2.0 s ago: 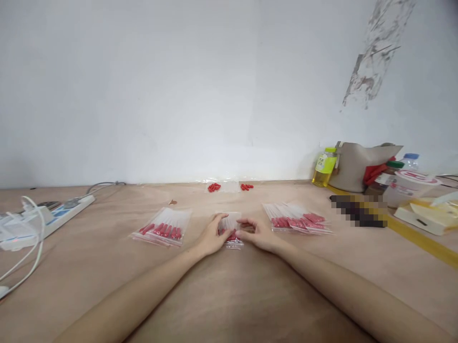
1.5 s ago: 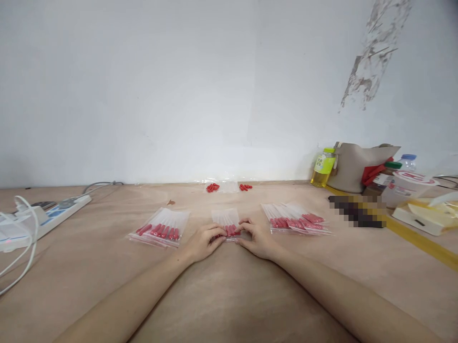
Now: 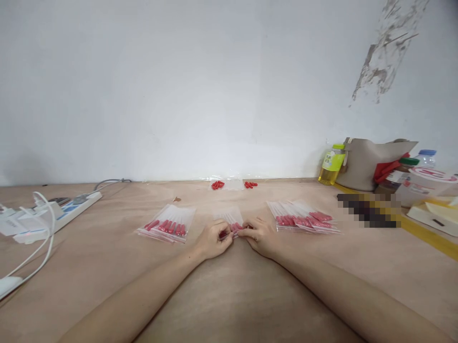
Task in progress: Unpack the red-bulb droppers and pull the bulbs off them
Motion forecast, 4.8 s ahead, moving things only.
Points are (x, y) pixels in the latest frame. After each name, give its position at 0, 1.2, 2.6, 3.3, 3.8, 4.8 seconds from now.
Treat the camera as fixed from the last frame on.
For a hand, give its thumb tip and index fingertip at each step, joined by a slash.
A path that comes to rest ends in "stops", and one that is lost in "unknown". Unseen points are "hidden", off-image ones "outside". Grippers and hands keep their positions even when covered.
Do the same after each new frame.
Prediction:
clear zip bag: (231, 223) (232, 224) (230, 233) (229, 234) (228, 233) (226, 229)
bunch of red-bulb droppers: hidden hidden hidden hidden (230, 231) (266, 203)
left hand: (232, 234)/(232, 238) (230, 225)/(232, 224) (227, 241)/(233, 225) (227, 242)/(231, 226) (226, 243)/(229, 224) (222, 239)/(224, 225)
right hand: (244, 233)/(237, 236) (245, 240)/(241, 243) (244, 242)/(237, 233) (242, 247)/(236, 230) (235, 233)/(238, 229) (264, 207)/(263, 201)

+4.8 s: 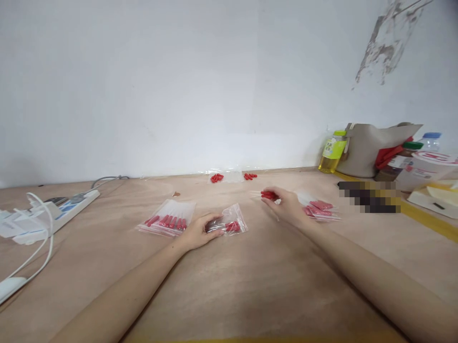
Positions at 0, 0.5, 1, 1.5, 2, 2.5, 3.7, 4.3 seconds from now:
bunch of red-bulb droppers: (266, 194) (259, 203) stops
bunch of red-bulb droppers: (228, 227) (228, 228) (228, 227) (228, 228) (226, 228) (228, 226) (253, 199) (254, 200)
left hand: (223, 232)/(224, 217) (223, 232)/(225, 217) (223, 231)/(225, 218) (224, 231)/(225, 217) (224, 231)/(226, 217) (224, 230)/(227, 217) (227, 224)/(222, 221) (214, 213)/(214, 211)
right hand: (264, 198)/(263, 192) (259, 214)/(249, 211) (261, 211)/(258, 205) (257, 215)/(254, 212) (238, 229)/(236, 224) (238, 228)/(235, 224) (255, 209)/(251, 209) (256, 209)/(252, 209)

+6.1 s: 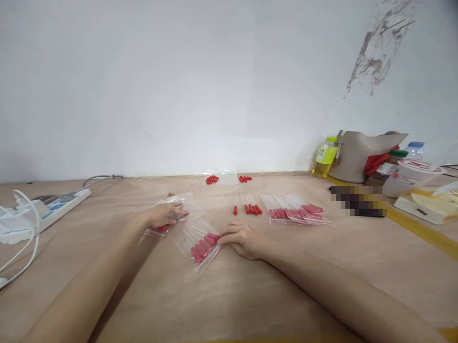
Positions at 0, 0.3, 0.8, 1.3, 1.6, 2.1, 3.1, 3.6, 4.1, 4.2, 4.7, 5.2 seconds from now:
clear zip bag: (198, 244) (221, 238) (228, 236) (219, 246) (219, 246) (219, 246) (218, 246) (218, 245) (220, 248) (218, 248) (217, 244) (224, 238)
left hand: (179, 222)/(188, 214) (172, 216)/(178, 219) (235, 244)/(235, 224) (230, 228)/(239, 225) (233, 234)/(242, 232) (230, 229)/(233, 231) (229, 227)/(232, 232) (231, 229)/(233, 232) (234, 236)/(232, 241) (232, 234)/(232, 239) (227, 236)/(234, 225) (225, 245)/(230, 225)
right hand: (228, 240)/(217, 246) (250, 227)/(240, 229) (242, 237)/(249, 245) (235, 234)/(241, 243) (230, 237)/(240, 244) (233, 232)/(239, 241) (240, 236)/(239, 238) (240, 232)/(238, 237) unknown

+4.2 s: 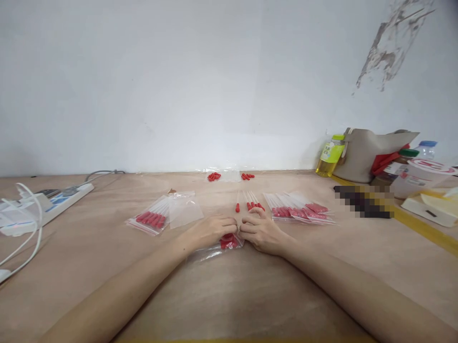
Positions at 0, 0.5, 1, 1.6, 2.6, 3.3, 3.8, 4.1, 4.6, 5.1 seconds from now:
clear zip bag: (220, 245) (219, 241) (225, 236) (227, 237) (228, 236) (228, 236) (227, 236) (227, 235) (225, 236) (230, 236)
bunch of red-bulb droppers: hidden hidden hidden (233, 235) (262, 205) (243, 202) stops
left hand: (234, 231)/(234, 236) (229, 234)/(236, 223) (226, 242)/(232, 223) (228, 244)/(231, 225) (227, 241)/(232, 225) (227, 241)/(232, 226) (227, 240)/(231, 224) (226, 240)/(230, 222) (227, 252)/(231, 222) (225, 242)/(233, 223)
right hand: (244, 231)/(243, 238) (238, 232)/(234, 231) (237, 247)/(237, 229) (242, 246)/(241, 235) (271, 197)/(270, 193) (241, 205)/(237, 203) (244, 204)/(246, 202) (245, 220)/(246, 221) (235, 230)/(236, 225) (240, 231)/(242, 226)

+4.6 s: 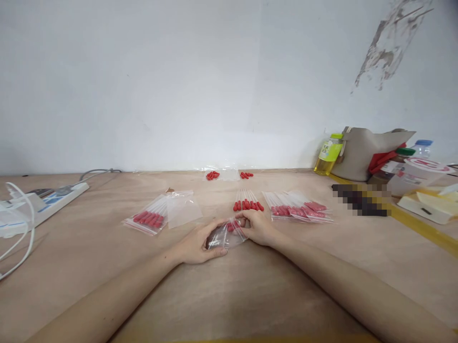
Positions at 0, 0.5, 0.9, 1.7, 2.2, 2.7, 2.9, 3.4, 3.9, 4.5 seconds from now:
clear zip bag: (183, 209) (183, 209) (183, 209) (183, 209) (183, 209) (186, 209) (186, 207) (190, 202) (191, 232) (211, 247)
clear zip bag: (225, 235) (230, 236) (233, 234) (232, 232) (220, 234) (214, 237) (213, 236) (212, 243) (217, 249) (221, 253)
red-bulb dropper: (232, 228) (235, 229) (271, 178) (256, 201) stops
left hand: (226, 252)/(231, 221) (225, 241)/(232, 222) (225, 246)/(234, 232) (226, 240)/(232, 229) (215, 227)/(214, 221) (194, 205)/(190, 210) (186, 194)/(185, 194) (205, 208)/(205, 194) (197, 211)/(193, 212) (237, 233)/(233, 222)
right hand: (235, 229)/(235, 224) (240, 230)/(241, 226) (276, 178)/(280, 177) (256, 205)/(254, 199) (236, 240)/(231, 228) (239, 232)/(234, 221) (239, 233)/(232, 228) (239, 231)/(231, 234) (240, 227)/(229, 232) (237, 237)/(233, 231)

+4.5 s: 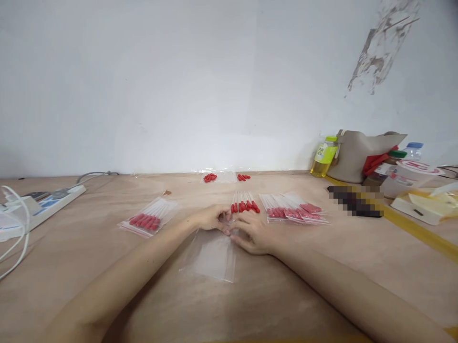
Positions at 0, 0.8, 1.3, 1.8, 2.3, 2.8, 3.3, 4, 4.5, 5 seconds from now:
clear zip bag: (206, 250) (177, 199) (165, 201) stops
clear zip bag: (216, 255) (178, 201) (170, 203) stops
clear zip bag of red-bulb droppers: (149, 218) (149, 218) (144, 222) (114, 237) (207, 234) (220, 263) (211, 250) stops
left hand: (233, 236)/(230, 225) (181, 193)/(180, 186) (149, 219)/(136, 223) (116, 223)/(94, 229) (209, 228)/(207, 232) (217, 287)/(239, 249) (225, 239)/(231, 223) (230, 232)/(237, 235) (228, 232)/(232, 237) (230, 235)/(231, 243)
right hand: (233, 239)/(229, 233) (229, 258)/(223, 244) (230, 258)/(223, 243) (230, 257)/(224, 244) (234, 239)/(232, 233) (241, 219)/(253, 230) (232, 240)/(238, 243) (230, 240)/(238, 246) (237, 235)/(237, 235) (236, 233)/(237, 243)

